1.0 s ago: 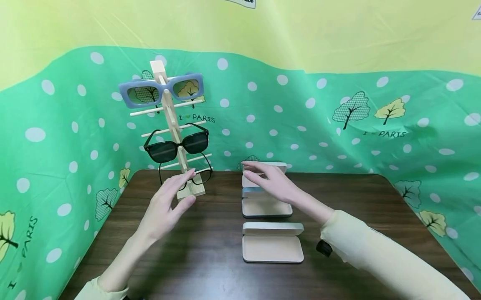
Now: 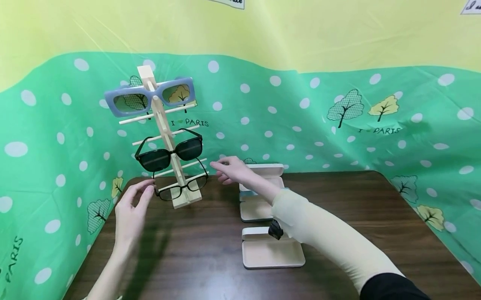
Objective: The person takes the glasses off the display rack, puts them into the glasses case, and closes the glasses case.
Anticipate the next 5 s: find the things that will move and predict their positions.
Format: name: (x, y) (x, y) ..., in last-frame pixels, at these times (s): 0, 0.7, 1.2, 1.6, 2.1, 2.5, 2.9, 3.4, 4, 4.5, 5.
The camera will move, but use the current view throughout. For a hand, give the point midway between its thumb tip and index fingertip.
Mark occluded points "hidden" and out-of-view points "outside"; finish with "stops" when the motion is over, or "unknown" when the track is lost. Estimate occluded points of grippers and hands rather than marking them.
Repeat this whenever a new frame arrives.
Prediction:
black-framed clear eyeglasses: (183, 186) (182, 187) (183, 186) (187, 189) (203, 200) (217, 207) (232, 210) (248, 208) (265, 212) (274, 213) (275, 212)
left hand: (158, 184) (158, 188) (165, 190) (167, 194) (180, 208) (194, 212) (208, 209) (219, 196) (234, 194) (248, 198) (248, 200)
right hand: (218, 164) (211, 175) (211, 178) (215, 178) (227, 182) (243, 187) (261, 194) (281, 196) (295, 199) (303, 202) (303, 203)

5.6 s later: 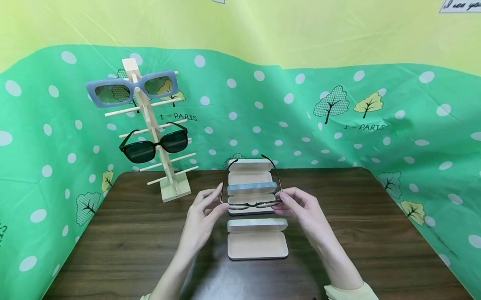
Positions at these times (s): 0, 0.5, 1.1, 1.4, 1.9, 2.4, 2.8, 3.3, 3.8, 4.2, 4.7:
left hand: (232, 195) (234, 196) (234, 197) (234, 197) (234, 197) (235, 199) (238, 201) stops

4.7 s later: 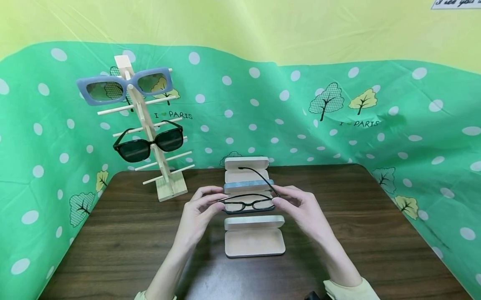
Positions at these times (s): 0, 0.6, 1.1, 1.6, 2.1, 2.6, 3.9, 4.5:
black-framed clear eyeglasses: (248, 204) (248, 204) (247, 205) (249, 207) (250, 213) (250, 226) (256, 238) (255, 239)
left hand: (232, 202) (231, 202) (231, 201) (231, 204) (234, 210) (234, 225) (240, 235) (239, 238)
right hand: (279, 194) (278, 198) (278, 200) (278, 201) (279, 209) (278, 219) (283, 233) (285, 234)

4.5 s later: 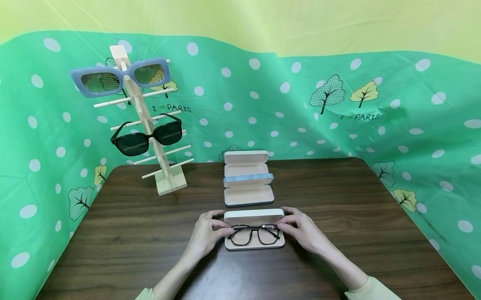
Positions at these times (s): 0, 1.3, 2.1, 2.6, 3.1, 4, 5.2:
left hand: (239, 232) (228, 213) (232, 219) (235, 220) (231, 219) (239, 223) (238, 227)
right hand: (284, 228) (293, 213) (283, 215) (279, 220) (281, 221) (279, 223) (280, 230)

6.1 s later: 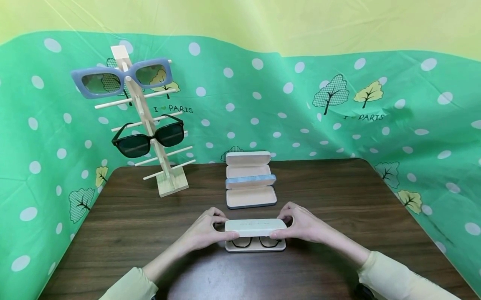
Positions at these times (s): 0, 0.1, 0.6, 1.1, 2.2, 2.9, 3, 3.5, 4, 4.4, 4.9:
left hand: (240, 230) (241, 231) (241, 232) (241, 235) (237, 226) (208, 192) (204, 190) (182, 178) (150, 166) (119, 150) (110, 142)
right hand: (283, 233) (282, 233) (282, 233) (281, 237) (277, 231) (267, 185) (266, 178) (249, 155) (228, 136) (211, 125) (194, 122)

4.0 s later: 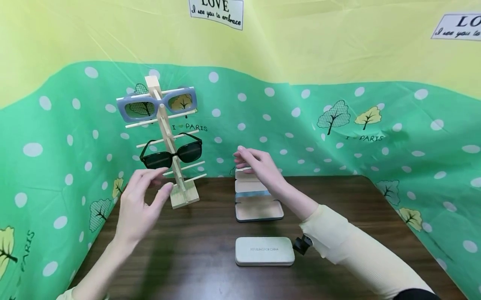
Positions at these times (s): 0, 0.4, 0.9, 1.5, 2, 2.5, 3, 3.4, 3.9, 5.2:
black sunglasses: (174, 156) (174, 156) (174, 156) (174, 157) (177, 157) (187, 164) (202, 174) (217, 180) (232, 191) (259, 214)
left hand: (175, 178) (149, 163) (138, 156) (151, 159) (150, 157) (156, 164) (172, 174) (188, 178) (208, 185) (238, 207)
right hand: (243, 152) (227, 142) (212, 139) (204, 143) (207, 142) (215, 146) (232, 158) (248, 165) (267, 179) (291, 206)

